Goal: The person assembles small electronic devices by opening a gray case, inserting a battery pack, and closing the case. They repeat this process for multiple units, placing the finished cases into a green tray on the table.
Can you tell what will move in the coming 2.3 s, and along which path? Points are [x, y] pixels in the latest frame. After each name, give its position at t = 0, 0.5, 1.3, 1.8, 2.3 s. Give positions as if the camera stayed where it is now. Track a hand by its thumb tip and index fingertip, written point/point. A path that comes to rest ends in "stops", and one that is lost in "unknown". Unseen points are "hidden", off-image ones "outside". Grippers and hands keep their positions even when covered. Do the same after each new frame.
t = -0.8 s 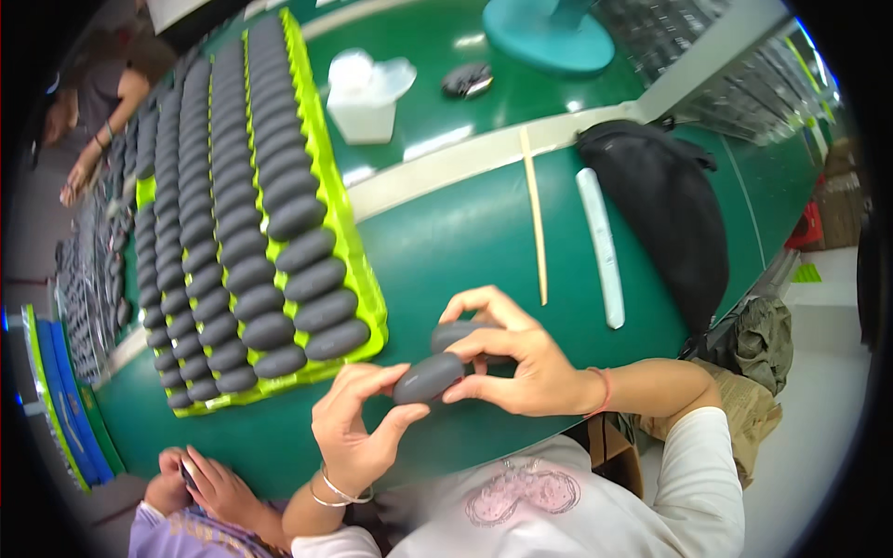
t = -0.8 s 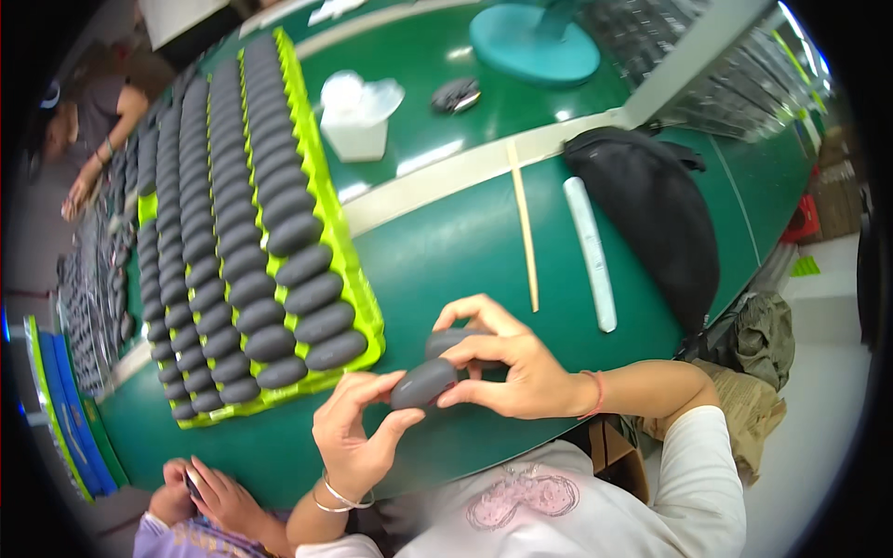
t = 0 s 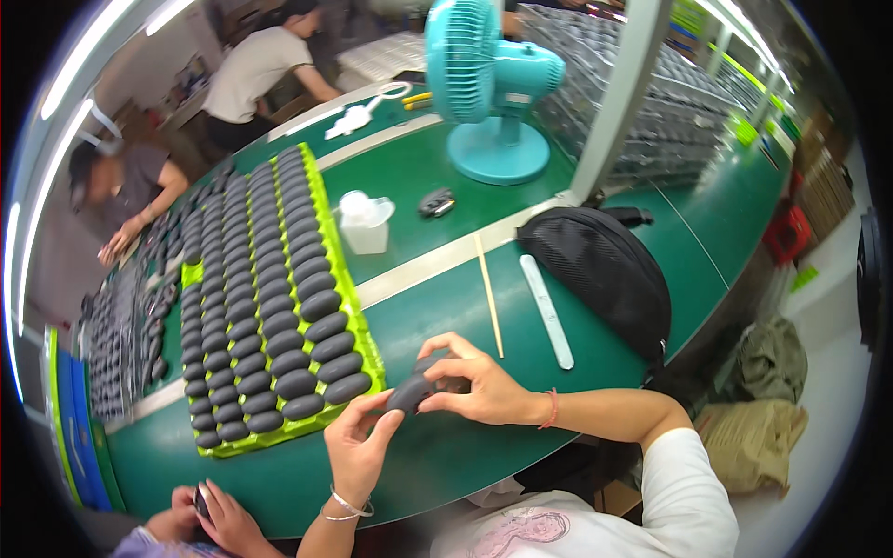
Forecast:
gray outer case shell: [417, 391] [415, 388] [429, 372] [425, 376] [423, 384]
gray case insert with lid and battery: [405, 399] [399, 401] [415, 440] [393, 404] [429, 445]
left hand: [399, 416]/[389, 393] [404, 418]/[389, 389] [398, 438]/[400, 441] [405, 428]/[383, 389] [419, 454]/[417, 446]
right hand: [426, 410]/[426, 390] [424, 403]/[414, 383] [440, 368]/[411, 354] [437, 369]/[411, 351] [435, 382]/[407, 364]

